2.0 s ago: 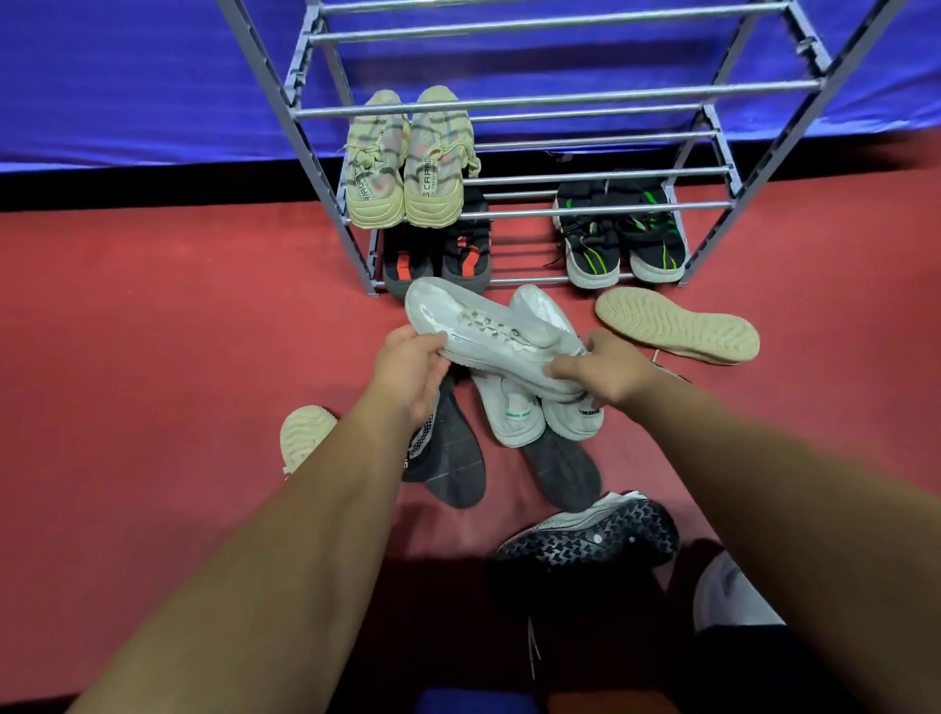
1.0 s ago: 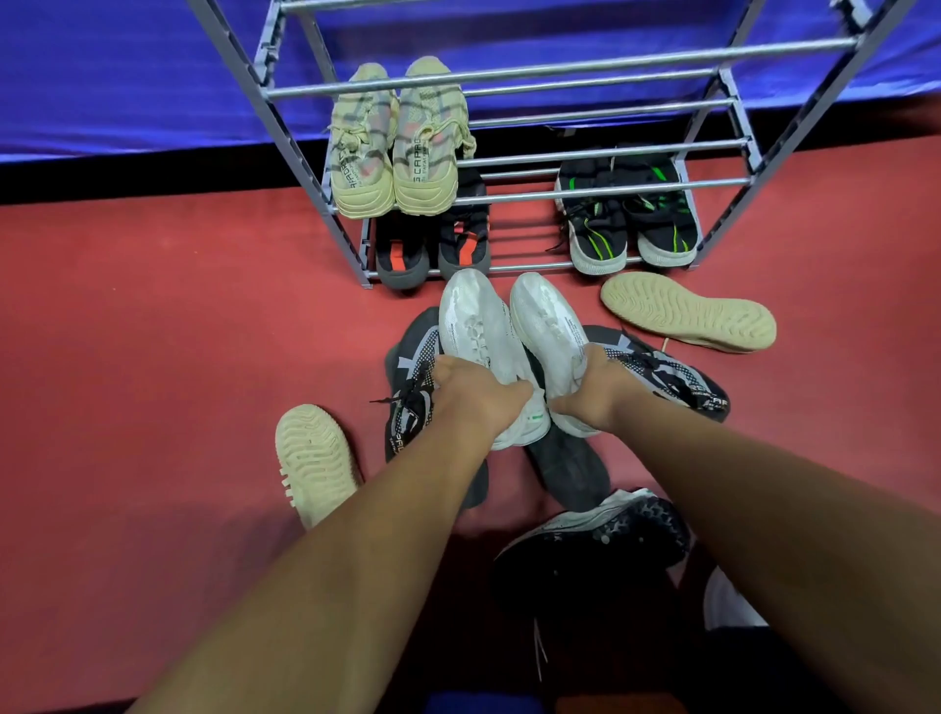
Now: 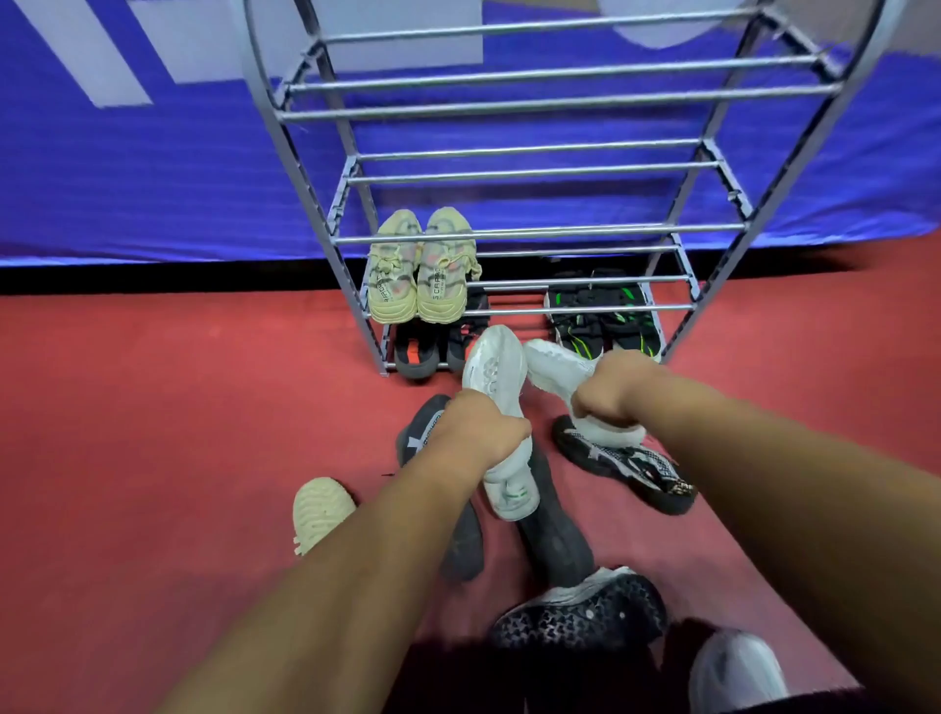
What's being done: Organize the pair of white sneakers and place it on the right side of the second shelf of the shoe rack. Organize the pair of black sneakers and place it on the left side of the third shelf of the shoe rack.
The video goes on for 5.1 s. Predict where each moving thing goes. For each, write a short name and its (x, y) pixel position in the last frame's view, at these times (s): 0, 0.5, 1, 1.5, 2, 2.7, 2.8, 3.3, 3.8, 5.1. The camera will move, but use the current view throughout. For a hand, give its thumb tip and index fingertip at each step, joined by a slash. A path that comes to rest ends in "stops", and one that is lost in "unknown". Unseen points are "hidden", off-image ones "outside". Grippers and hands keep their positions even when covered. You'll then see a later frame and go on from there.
chunky white sneaker: (497, 390) (539, 313) (566, 266) (595, 250) (598, 249) (595, 258) stops
chunky white sneaker: (578, 387) (636, 286) (656, 239) (654, 246) (655, 251) (655, 256) stops
white sneaker with green tab: (512, 486) (512, 486) (512, 486) (512, 486) (512, 486) (512, 486) (512, 486) (512, 486) (512, 486) (458, 453)
black sneaker with gray pattern: (421, 434) (421, 434) (421, 434) (421, 434) (421, 434) (421, 434) (421, 434) (421, 434) (431, 442) (363, 469)
left hand: (523, 425)/(488, 418) (573, 339)/(538, 352) (588, 292)/(540, 276) (635, 280)/(578, 265) (625, 295)/(582, 258) (595, 325)/(589, 298) (584, 350)/(582, 326) (510, 453)/(510, 432) (431, 482)/(423, 465) (398, 504)/(352, 495)
right hand: (574, 409)/(598, 404) (644, 289)/(681, 299) (666, 276)/(693, 266) (658, 270)/(681, 267) (658, 287)/(674, 272) (675, 326)/(679, 276) (665, 334)/(672, 284) (600, 420)/(602, 395) (560, 449)/(568, 434) (465, 508)/(483, 456)

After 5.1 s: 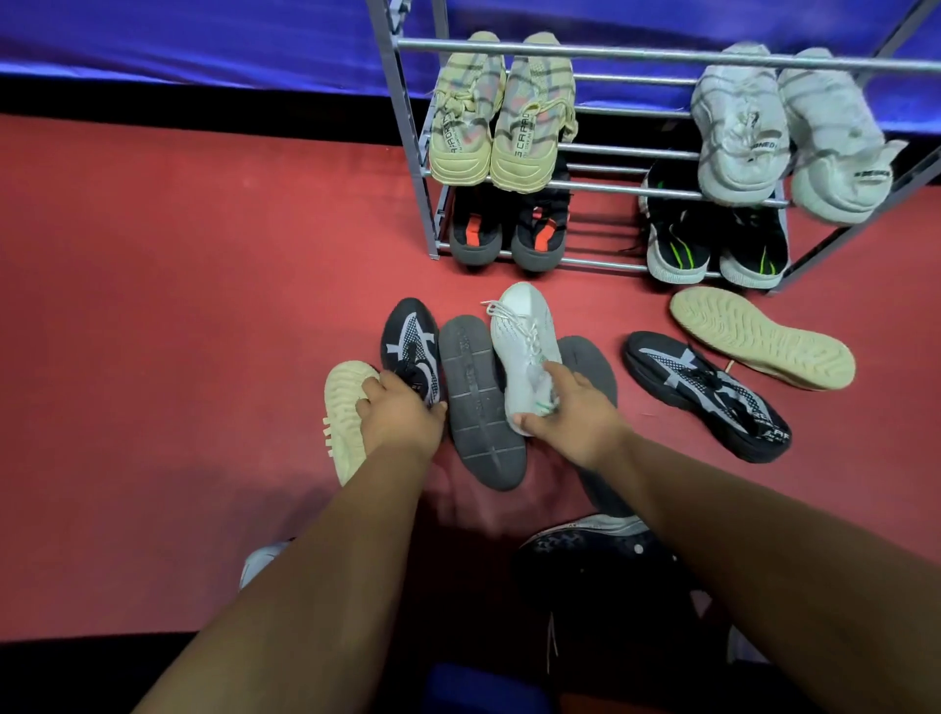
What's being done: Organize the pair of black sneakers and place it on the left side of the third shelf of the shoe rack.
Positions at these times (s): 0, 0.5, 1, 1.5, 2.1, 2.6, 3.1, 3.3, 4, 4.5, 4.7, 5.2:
black sneaker with orange marks: (481, 400) (481, 400) (481, 400) (481, 400) (481, 400) (481, 400) (482, 404) (488, 403) (479, 341) (463, 351) stops
black sneaker with orange marks: (591, 390) (595, 418) (615, 358) (572, 361) (555, 338) (517, 354) (557, 348) (568, 350) (576, 343) (561, 343) (560, 349) (561, 362)
beige sneaker: (348, 420) (348, 420) (348, 420) (348, 420) (348, 420) (362, 421) (380, 376) stops
left hand: (440, 404)/(390, 386) (533, 410)/(515, 391) (545, 430)/(529, 396) (541, 430)/(526, 386) (408, 395)/(394, 380) (376, 435)/(355, 441) (492, 385)/(471, 357) (493, 361)/(455, 321) (483, 314)/(470, 274) (467, 448)/(468, 414) (495, 415)/(465, 386) (505, 417)/(426, 367)
right hand: (517, 420)/(543, 366) (586, 412)/(622, 394) (604, 397)/(634, 379) (577, 415)/(606, 374) (552, 372)/(594, 380) (524, 400)/(564, 392) (555, 402)/(611, 388) (561, 408)/(618, 391) (562, 391)/(621, 382) (552, 388)/(613, 374) (551, 400)/(613, 387) (542, 423)/(597, 406)

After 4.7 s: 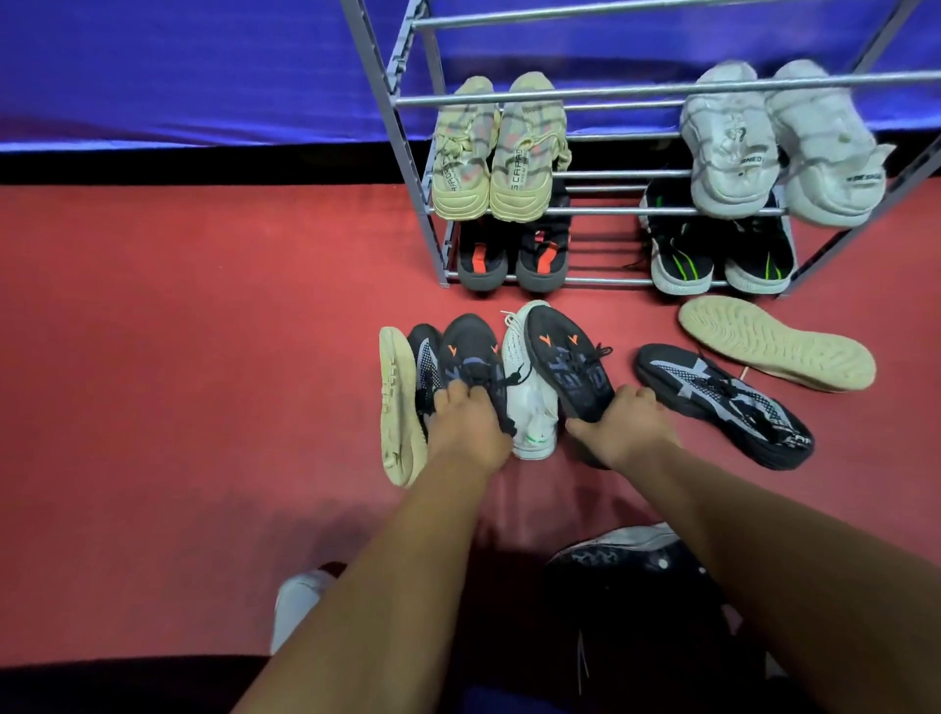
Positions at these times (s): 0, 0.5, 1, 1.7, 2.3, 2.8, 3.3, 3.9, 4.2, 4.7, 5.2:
black sneaker with orange marks: (473, 375) (475, 374) (473, 375) (458, 115) outside outside (456, 18) (455, 37) (433, 66) stops
black sneaker with orange marks: (569, 368) (572, 382) (574, 369) (574, 172) (607, 41) (565, 20) (548, 50) (531, 56) (518, 68) stops
left hand: (510, 437)/(480, 409) (520, 438)/(441, 394) (510, 419)/(432, 376) (441, 198)/(410, 167) (471, 34)/(408, 27) (479, 62)/outside (470, 42)/outside (441, 59)/(415, 0) (421, 100)/(385, 73) (465, 349)/(456, 355) (590, 615)/(594, 544)
right hand: (564, 419)/(626, 402) (557, 442)/(612, 421) (570, 419)/(608, 425) (620, 168)/(693, 172) (636, 5)/(687, 38) (552, 21)/(610, 4) (529, 74)/outside (504, 87)/(566, 18) (562, 133)/(598, 85) (593, 368)/(615, 365) (687, 583)/(682, 569)

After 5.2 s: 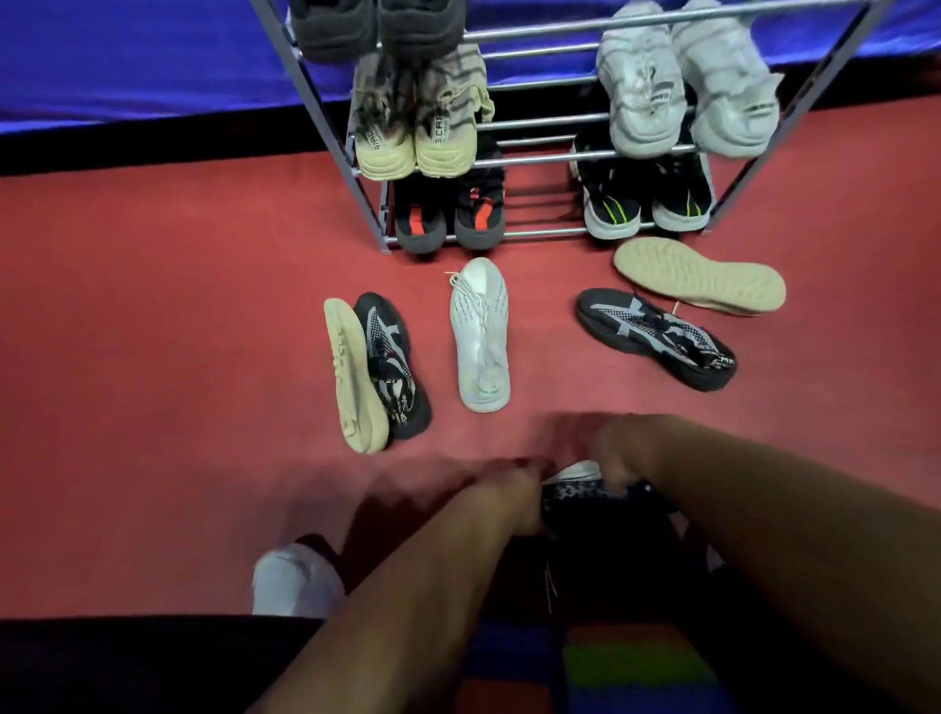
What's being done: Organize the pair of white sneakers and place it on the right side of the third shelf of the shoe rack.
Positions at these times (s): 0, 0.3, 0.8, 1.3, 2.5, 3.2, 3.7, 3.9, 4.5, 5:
white sneaker with green tab: (479, 334) (479, 334) (479, 334) (479, 334) (477, 322) (479, 319) (474, 324) (472, 319) (507, 138) outside
white sneaker with green tab: (595, 493) (579, 474) (507, 388) (458, 314) (547, 308) (540, 318) (541, 316) (539, 299) (657, 120) outside
left hand: (550, 538)/(550, 477) (519, 485)/(520, 456) (450, 388)/(433, 351) (419, 405)/(357, 399) (498, 394)/(443, 356) (506, 386)/(448, 353) (494, 381)/(452, 366) (490, 373)/(445, 359) (490, 208)/(452, 204) (603, 8)/outside
right hand: (632, 496)/(628, 485) (602, 478)/(576, 442) (537, 421)/(523, 403) (479, 370)/(502, 362) (547, 380)/(581, 352) (537, 397)/(577, 348) (541, 383)/(593, 317) (530, 354)/(589, 293) (678, 146)/(760, 148) outside

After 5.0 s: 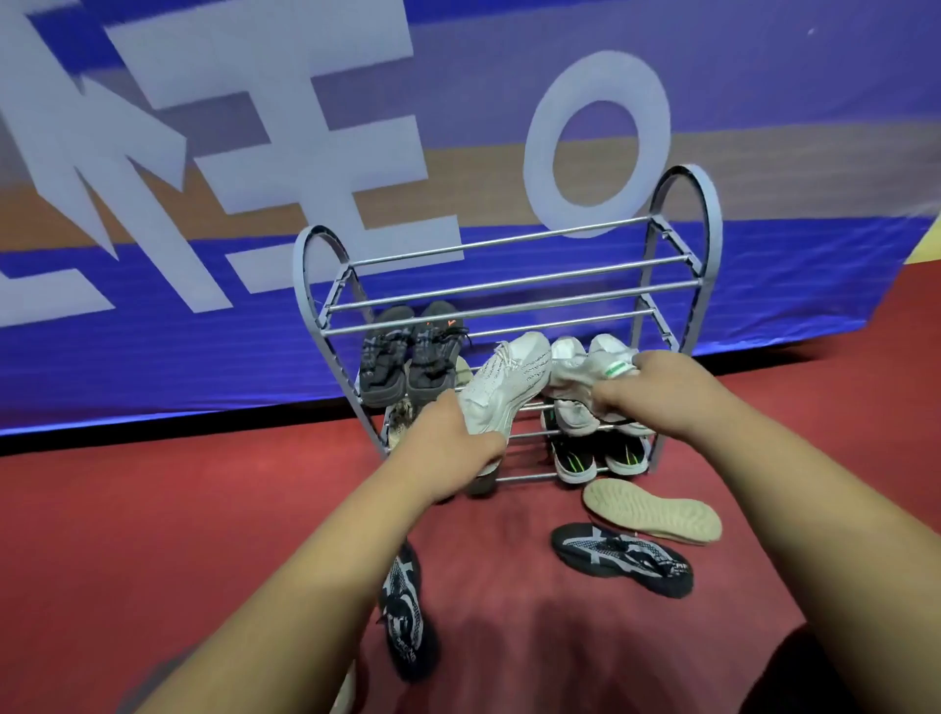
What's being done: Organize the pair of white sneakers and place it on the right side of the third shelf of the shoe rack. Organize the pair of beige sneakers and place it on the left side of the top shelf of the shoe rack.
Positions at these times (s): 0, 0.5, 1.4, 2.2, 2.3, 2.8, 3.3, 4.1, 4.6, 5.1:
white sneaker with green tab: (504, 386) (548, 316) (572, 329) (589, 334) stops
white sneaker with green tab: (595, 377) (621, 303) (622, 318) (636, 315) (636, 315) (639, 335) stops
beige sneaker: (651, 511) (651, 511) (651, 511) (651, 511) (651, 511) (651, 511) (651, 511) (641, 505) (510, 554) (443, 586)
left hand: (497, 441)/(476, 424) (575, 362)/(535, 352) (612, 375)/(565, 345) (584, 380)/(579, 351) (573, 389)/(569, 365) (476, 481)/(486, 481) (539, 589)/(532, 574) (511, 609)/(531, 581) (506, 540)/(511, 562) (410, 550)/(424, 558)
right hand: (594, 402)/(623, 404) (608, 345)/(639, 322) (620, 353)/(650, 326) (655, 361)/(650, 329) (654, 361)/(652, 329) (573, 416)/(576, 401) (633, 528)/(637, 527) (645, 527)/(660, 503) (527, 587)/(536, 564) (444, 622)/(459, 594)

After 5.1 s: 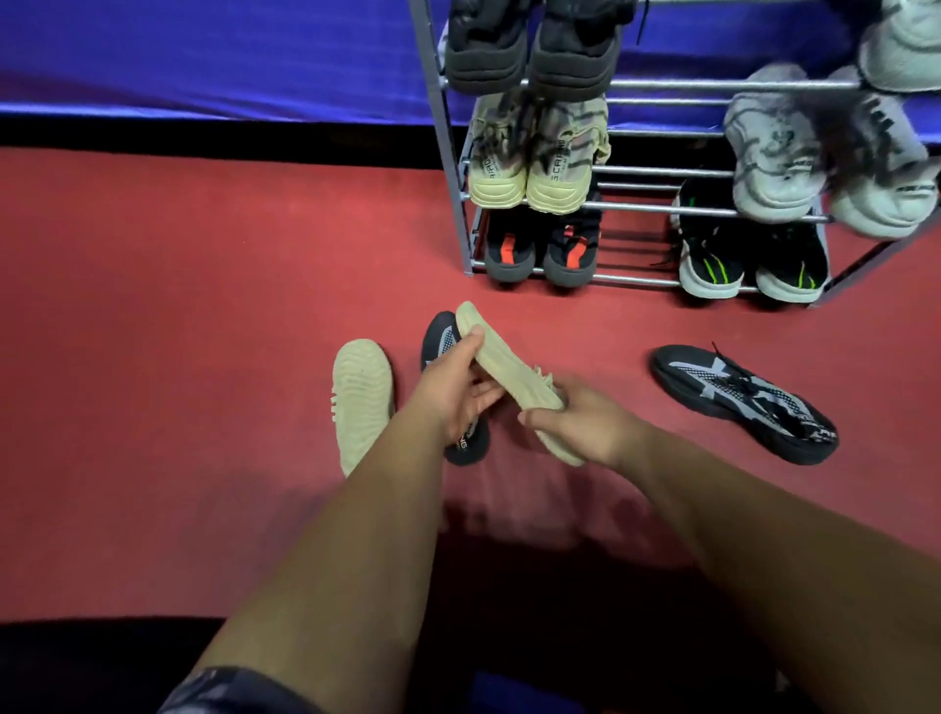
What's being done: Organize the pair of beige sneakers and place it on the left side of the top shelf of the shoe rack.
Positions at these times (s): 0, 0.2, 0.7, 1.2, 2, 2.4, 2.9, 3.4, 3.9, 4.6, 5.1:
beige sneaker: (362, 405) (362, 405) (371, 400) (475, 344) (542, 396) (545, 383) (547, 383) (545, 362) (577, 241) outside outside
beige sneaker: (518, 383) (524, 374) (524, 397) (573, 351) (619, 384) (619, 383) (619, 381) (630, 357) (703, 219) hidden outside
left hand: (482, 332)/(496, 346) (408, 368)/(412, 373) (403, 429)/(379, 444) (486, 389)/(457, 375) (576, 469)/(512, 434) (570, 451)/(510, 409) (568, 453)/(503, 394) (567, 405)/(530, 404) (573, 247)/(530, 266) outside outside
right hand: (515, 423)/(532, 396) (521, 412)/(545, 387) (530, 437)/(565, 428) (570, 394)/(609, 397) (593, 452)/(652, 428) (594, 449)/(664, 409) (599, 447)/(651, 418) (619, 396)/(663, 383) (691, 227)/(775, 202) unknown

